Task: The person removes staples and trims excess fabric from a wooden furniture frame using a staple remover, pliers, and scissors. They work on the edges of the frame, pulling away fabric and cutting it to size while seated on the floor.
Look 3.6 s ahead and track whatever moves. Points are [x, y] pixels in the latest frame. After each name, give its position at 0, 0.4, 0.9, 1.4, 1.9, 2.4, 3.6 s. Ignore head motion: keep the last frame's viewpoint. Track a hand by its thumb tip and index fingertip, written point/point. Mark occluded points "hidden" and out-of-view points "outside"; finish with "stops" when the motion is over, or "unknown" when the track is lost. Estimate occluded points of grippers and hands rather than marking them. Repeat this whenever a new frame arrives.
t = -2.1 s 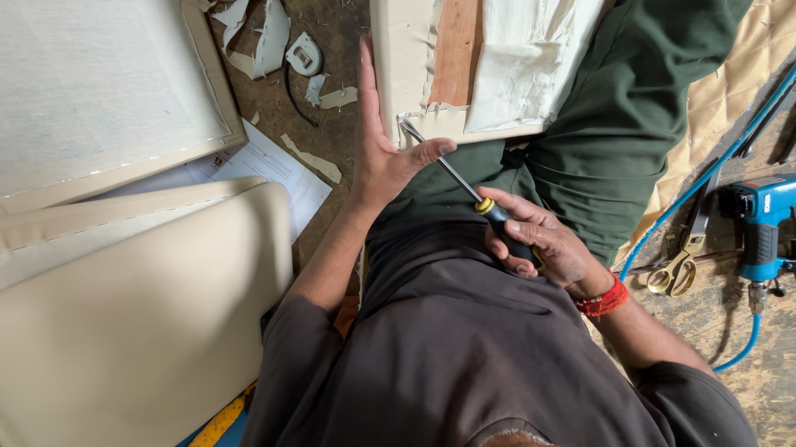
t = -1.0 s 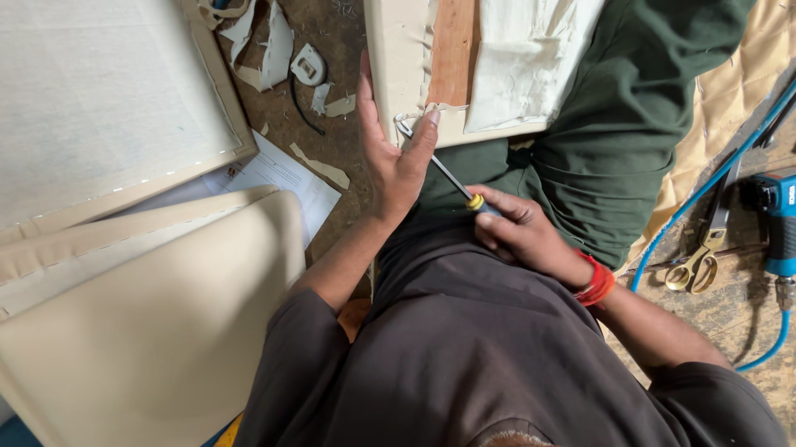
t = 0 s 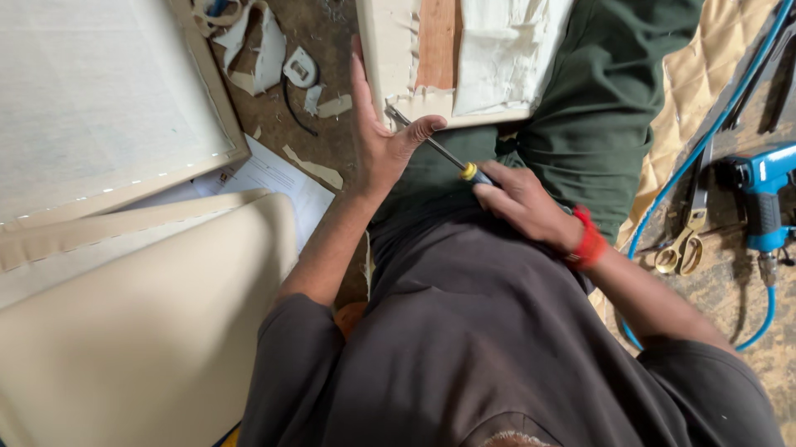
staple remover with black and yellow handle: [469, 171] [480, 182] [477, 174] [461, 162] [485, 170] [492, 168] [471, 135]
wooden frame panel with cream upholstery: [458, 62] [461, 58] [456, 49] [456, 38] [458, 47] [461, 47] [455, 43]
left hand: [439, 128]/[360, 43] [449, 122]/[364, 39] [435, 98]/[362, 43] [434, 84]/[360, 36] [448, 126]/[361, 42] [448, 119]/[357, 43] [438, 98]/[358, 45]
right hand: [474, 185]/[469, 176] [494, 189]/[462, 199] [495, 193]/[464, 211] [471, 173]/[465, 201] [489, 180]/[489, 211] [495, 176]/[486, 218] [469, 148]/[483, 154]

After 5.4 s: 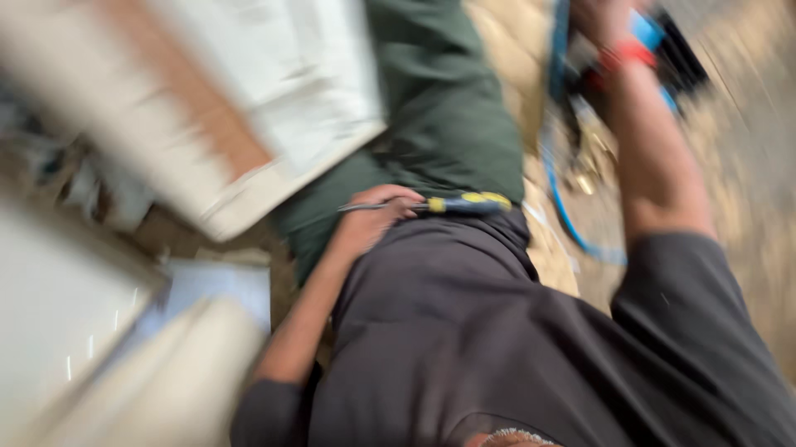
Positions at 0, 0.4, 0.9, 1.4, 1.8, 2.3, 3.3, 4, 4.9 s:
staple remover with black and yellow handle: [435, 205] [383, 215] [372, 219] stops
dark metal pincer pliers: hidden outside [300, 218] [220, 194] [218, 191] [278, 113] [206, 218] [245, 114] [286, 148]
wooden frame panel with cream upholstery: [224, 99] [224, 99] [224, 99] [235, 130] [239, 133] [238, 133] [247, 124] [245, 114] [237, 139]
left hand: [410, 198]/[416, 200] [396, 223]/[382, 199] [370, 174]/[345, 164] [249, 199]/[155, 190] [251, 202]/[164, 200] [256, 204]/[172, 196] [214, 217]/[241, 202] [223, 219]/[246, 228] [185, 236]/[186, 243]
right hand: [572, 6]/outside outside [381, 132]/[367, 91] [348, 89]/[315, 93] [330, 138]/[310, 47] outside/[304, 14] [313, 184]/[293, 64] outside/[254, 13] [364, 67]/[306, 43]

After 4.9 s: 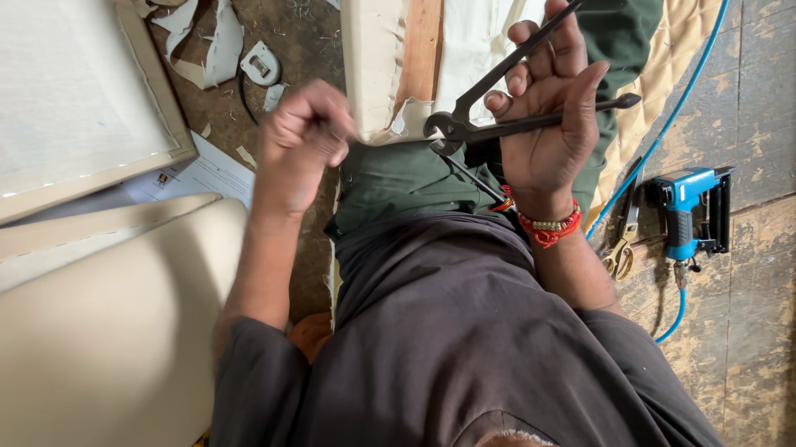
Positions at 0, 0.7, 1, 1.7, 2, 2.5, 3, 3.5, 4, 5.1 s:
staple remover with black and yellow handle: [504, 201] [504, 201] [504, 201] [504, 201] [504, 201] [504, 201] [517, 197] [490, 184] [479, 198] [451, 176]
dark metal pincer pliers: [510, 97] [513, 105] [510, 105] [510, 106] [559, 108] [704, 97] [638, 131] stops
left hand: [357, 121]/[349, 128] [413, 134]/[405, 126] [407, 124]/[387, 121] [412, 163]/[394, 123] [400, 134]/[399, 133] [392, 114]/[389, 101] [401, 139]/[395, 133] [399, 127]/[337, 76] [437, 143]/[332, 45] [427, 119]/[335, 47]
right hand: [612, 70]/[556, 27] [604, 78]/[557, 36] [598, 77]/[554, 35] [601, 74]/[551, 38] [688, 99]/[625, 41] [691, 94]/[689, 81] [535, 230]/[543, 201] [507, 209]/[475, 191] [485, 204]/[450, 212] [447, 185]/[450, 195]

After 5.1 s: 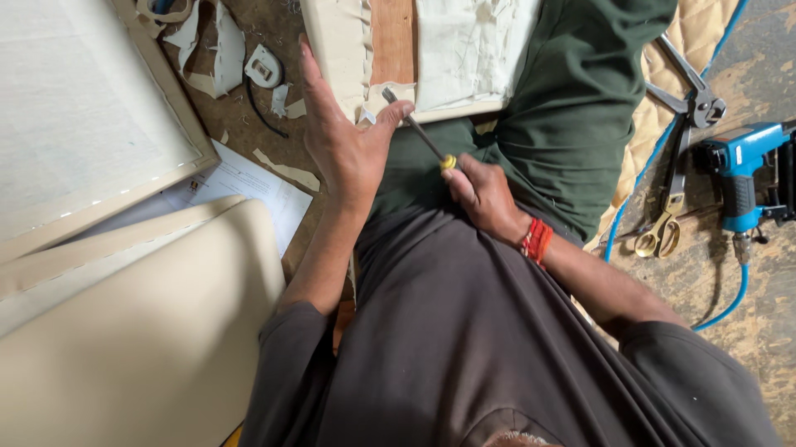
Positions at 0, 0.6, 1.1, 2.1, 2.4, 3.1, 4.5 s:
staple remover with black and yellow handle: [448, 163] [450, 155] [486, 197] [651, 147] [651, 147] [678, 142] [468, 161]
dark metal pincer pliers: [680, 87] [680, 87] [680, 87] [698, 73] [770, 57] [693, 75] [693, 75]
left hand: [414, 107]/[305, 46] [411, 107]/[302, 48] [417, 130]/[310, 56] [392, 151]/[355, 115] [391, 153]/[392, 145] [394, 144]/[379, 142] [405, 111]/[327, 69]
right hand: [447, 172]/[453, 181] [444, 158]/[464, 154] [482, 208]/[503, 203] [685, 108]/[712, 88] [731, 83]/[768, 47] [669, 153]/[666, 146] [483, 179]/[469, 144]

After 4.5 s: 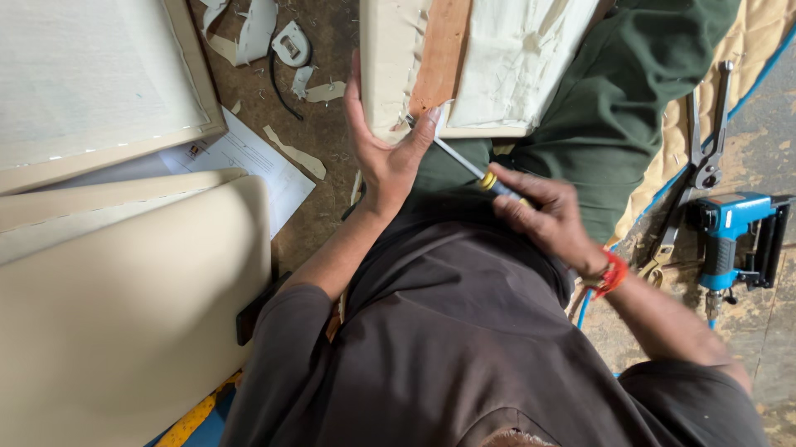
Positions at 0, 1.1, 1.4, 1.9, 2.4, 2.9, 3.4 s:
staple remover with black and yellow handle: [488, 180] [462, 192] [484, 188] [496, 168] [486, 165] [464, 178] [516, 238]
wooden frame panel with cream upholstery: [465, 68] [474, 68] [470, 67] [469, 62] [472, 50] [469, 48] [478, 12]
left hand: [438, 120]/[367, 62] [431, 118]/[364, 68] [443, 128]/[363, 68] [445, 119]/[367, 54] [439, 111]/[368, 55] [431, 115]/[363, 59] [403, 112]/[332, 81]
right hand: [498, 200]/[490, 163] [474, 185]/[472, 222] [495, 204]/[483, 179] [503, 189]/[499, 154] [480, 178]/[489, 180] [464, 181]/[473, 210] [550, 258]/[562, 240]

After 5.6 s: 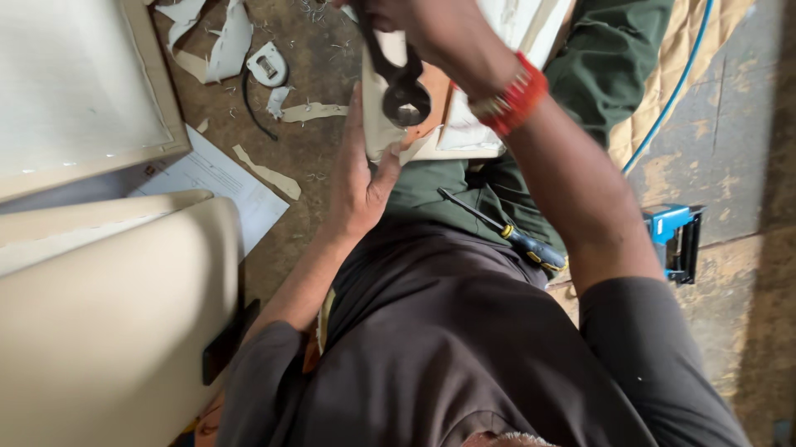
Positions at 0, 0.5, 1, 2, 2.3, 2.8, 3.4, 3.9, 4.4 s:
dark metal pincer pliers: [388, 43] [506, 126] [455, 51] [546, 128] [509, 144] [442, 106] [571, 78] [539, 123] [530, 142]
wooden frame panel with cream upholstery: [458, 84] [453, 82] [456, 94] [456, 94] [456, 94] [430, 101] [462, 99] [472, 103] [472, 103]
left hand: [396, 146]/[363, 91] [397, 146]/[359, 90] [388, 146]/[340, 94] [336, 90]/[339, 82] [338, 117]/[334, 114] [378, 133]/[359, 123] [404, 150]/[397, 133] [336, 91]/[337, 92] [350, 98]/[340, 89]
right hand: outside/[385, 9] [524, 103]/[479, 85] outside/[507, 24] [668, 138]/[601, 49] [565, 173]/[534, 77] [453, 66]/[422, 102] [713, 26]/[639, 8] [646, 122]/[575, 48] [579, 142]/[559, 96]

